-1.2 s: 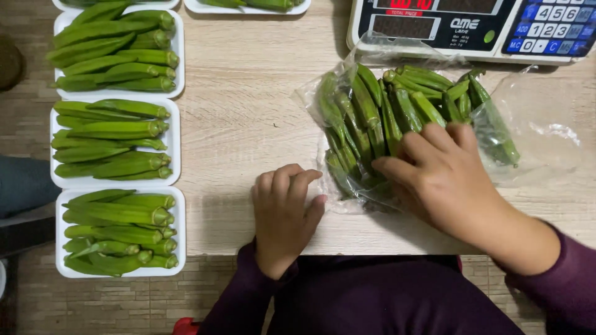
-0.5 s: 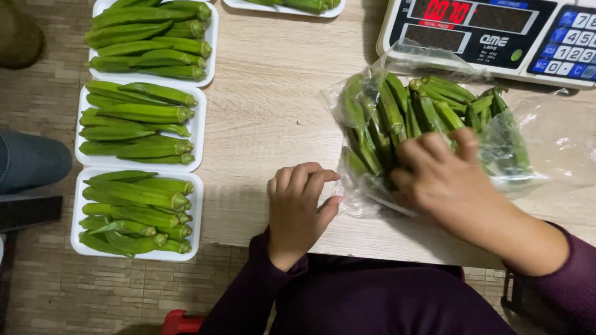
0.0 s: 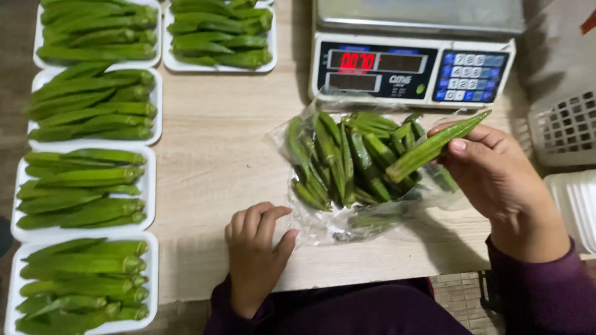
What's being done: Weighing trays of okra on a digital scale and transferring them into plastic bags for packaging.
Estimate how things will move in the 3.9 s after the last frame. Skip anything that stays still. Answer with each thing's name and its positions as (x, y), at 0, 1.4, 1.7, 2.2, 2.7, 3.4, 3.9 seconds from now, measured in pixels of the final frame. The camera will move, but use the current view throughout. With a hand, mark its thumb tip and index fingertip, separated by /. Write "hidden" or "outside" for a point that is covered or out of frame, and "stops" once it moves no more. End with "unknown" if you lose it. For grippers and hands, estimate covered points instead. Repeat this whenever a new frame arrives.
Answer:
long green okra pod: (374, 221) (377, 217) (401, 254) (482, 203) (457, 210) (388, 225) hidden
clear plastic bag of okra: (365, 167) (362, 168) (362, 170) (363, 167) (364, 168) (343, 177) (350, 172)
left hand: (295, 232)/(288, 214) (310, 229)/(308, 210) (318, 232)/(333, 218) (348, 231)/(357, 210) (336, 233)/(343, 253) (280, 151)/(273, 138) (281, 155)/(286, 143)
right hand: (451, 148)/(435, 136) (385, 220)/(372, 210) (406, 265)/(392, 249) (491, 209)/(485, 196) (460, 221)/(459, 200) (364, 180)/(364, 163) (307, 188)/(311, 157)

